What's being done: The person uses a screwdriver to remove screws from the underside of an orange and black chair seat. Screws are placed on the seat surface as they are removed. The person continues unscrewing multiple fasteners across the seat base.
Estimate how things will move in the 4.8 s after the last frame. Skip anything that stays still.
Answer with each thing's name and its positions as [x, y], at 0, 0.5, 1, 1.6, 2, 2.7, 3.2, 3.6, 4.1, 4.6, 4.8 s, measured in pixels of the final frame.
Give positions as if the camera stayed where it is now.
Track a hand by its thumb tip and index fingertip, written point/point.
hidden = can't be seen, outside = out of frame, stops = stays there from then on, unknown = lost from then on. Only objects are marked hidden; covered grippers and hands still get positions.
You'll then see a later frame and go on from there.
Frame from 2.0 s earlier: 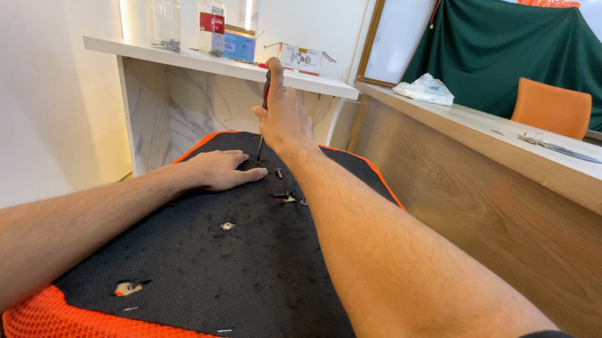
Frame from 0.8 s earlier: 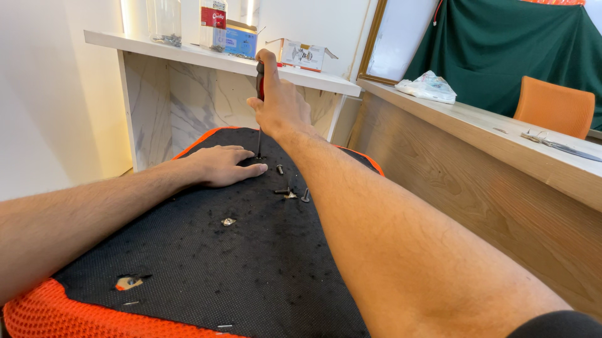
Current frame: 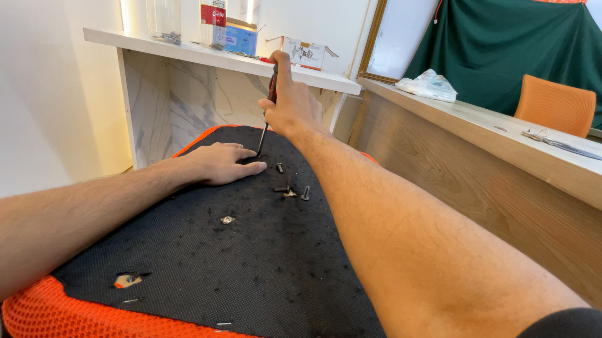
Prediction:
red and black screwdriver: [269, 103] [276, 104] [271, 103] [266, 100] [275, 101] [271, 101] [277, 99] [263, 98] [258, 97] [264, 99] [269, 103]
right hand: [266, 105]/[276, 61] [272, 97]/[286, 60] [271, 102]/[282, 53] [258, 97]/[276, 63] [268, 98]/[286, 65] [268, 99]/[281, 55] [272, 98]/[290, 58] [257, 97]/[268, 56] [255, 97]/[261, 52] [260, 96]/[275, 49] [264, 100]/[278, 59]

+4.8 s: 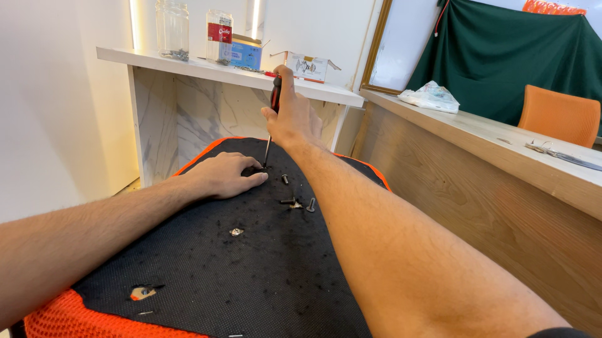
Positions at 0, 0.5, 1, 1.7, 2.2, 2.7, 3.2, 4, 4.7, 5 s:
right hand: [268, 113]/[281, 74] [280, 108]/[294, 70] [281, 111]/[297, 72] [269, 112]/[277, 67] [257, 112]/[263, 68] [276, 108]/[294, 61] [279, 113]/[293, 74] [277, 111]/[297, 76] [274, 113]/[289, 76] [267, 110]/[283, 63]

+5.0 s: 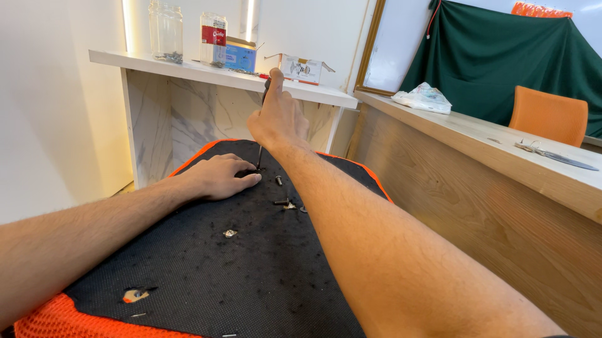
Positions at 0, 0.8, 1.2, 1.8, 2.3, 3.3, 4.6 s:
left hand: [256, 179]/[251, 167] [255, 177]/[237, 148] [255, 176]/[237, 155] [256, 176]/[240, 160] [256, 176]/[242, 164] [255, 178]/[238, 163] [253, 178]/[243, 169]
right hand: [262, 113]/[277, 67] [255, 108]/[268, 66] [261, 99]/[275, 65] [258, 114]/[266, 76] [260, 108]/[272, 78] [272, 112]/[281, 81] [272, 117]/[276, 82]

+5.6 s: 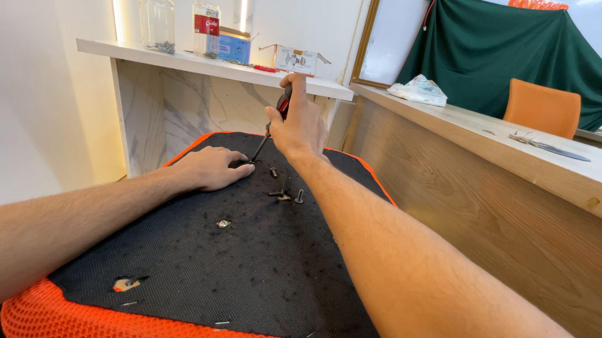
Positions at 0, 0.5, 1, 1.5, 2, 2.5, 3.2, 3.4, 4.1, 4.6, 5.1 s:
red and black screwdriver: [277, 116] [279, 118] [310, 161] [354, 166] [371, 154] [365, 135] [375, 145] [382, 158] [306, 171] [279, 169] [279, 169]
left hand: [250, 169]/[244, 159] [250, 168]/[243, 159] [252, 169]/[244, 159] [256, 168]/[251, 159] [257, 169]/[253, 160] [256, 167]/[253, 159] [252, 167]/[249, 158] [251, 168]/[247, 159] [254, 156]/[242, 139] [250, 152]/[244, 148] [243, 152]/[236, 154]
right hand: [269, 111]/[288, 87] [276, 106]/[295, 90] [323, 152]/[339, 159] [357, 171]/[373, 172] [373, 155]/[371, 166] [350, 146]/[360, 142] [354, 157]/[359, 168] [365, 155]/[362, 168] [308, 175]/[317, 174] [262, 172]/[267, 170] [264, 173]/[272, 163]

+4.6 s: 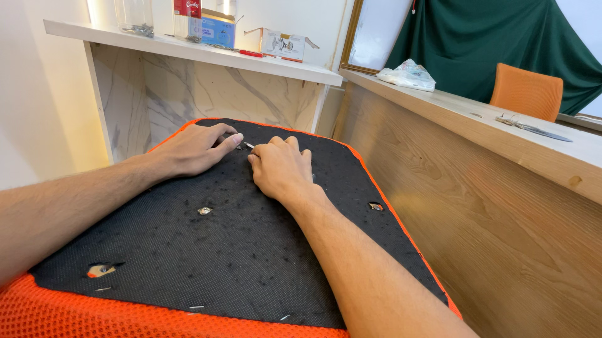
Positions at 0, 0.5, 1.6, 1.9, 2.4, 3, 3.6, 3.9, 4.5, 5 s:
red and black screwdriver: [268, 157] [268, 156] [266, 156] [273, 160] [273, 160] [273, 160] [273, 160] [278, 162] [342, 135] [356, 146]
left hand: [237, 138]/[232, 136] [230, 139]/[223, 142] [226, 140]/[216, 146] [226, 139]/[217, 143] [228, 140]/[221, 144] [230, 141]/[222, 146] [232, 144]/[224, 146] [236, 146]/[226, 147] [277, 158]/[262, 146] [314, 194]/[302, 171]
right hand: [250, 160]/[256, 158] [253, 161]/[261, 151] [254, 144]/[252, 142] [329, 123]/[325, 119] [316, 145]/[320, 148] [306, 154]/[306, 145] [309, 148]/[308, 147] [283, 181]/[296, 172] [364, 120]/[362, 131] [374, 144]/[394, 151]

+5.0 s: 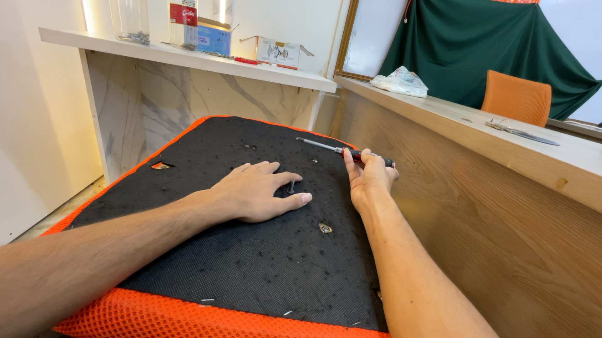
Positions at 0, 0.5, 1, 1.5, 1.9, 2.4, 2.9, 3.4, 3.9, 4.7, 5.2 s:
red and black screwdriver: [348, 152] [365, 141] [354, 139] [348, 133] [333, 117] [323, 114] [321, 121] [315, 117] [325, 124] [321, 117] [318, 115]
left hand: [306, 200]/[295, 177] [304, 199]/[295, 179] [304, 200]/[294, 179] [302, 201]/[293, 180] [298, 198]/[288, 181] [299, 196]/[290, 180] [296, 197]/[289, 183] [292, 195]/[284, 182] [264, 174]/[249, 155] [260, 174]/[243, 163] [258, 175]/[242, 163]
right hand: [365, 150]/[384, 157] [368, 141]/[412, 120] [356, 138]/[393, 110] [349, 124]/[382, 93] [334, 110]/[350, 76] [319, 105]/[337, 71] [314, 108]/[328, 66] [312, 111]/[324, 69] [321, 118]/[339, 82] [316, 107]/[331, 68] [313, 112]/[325, 71]

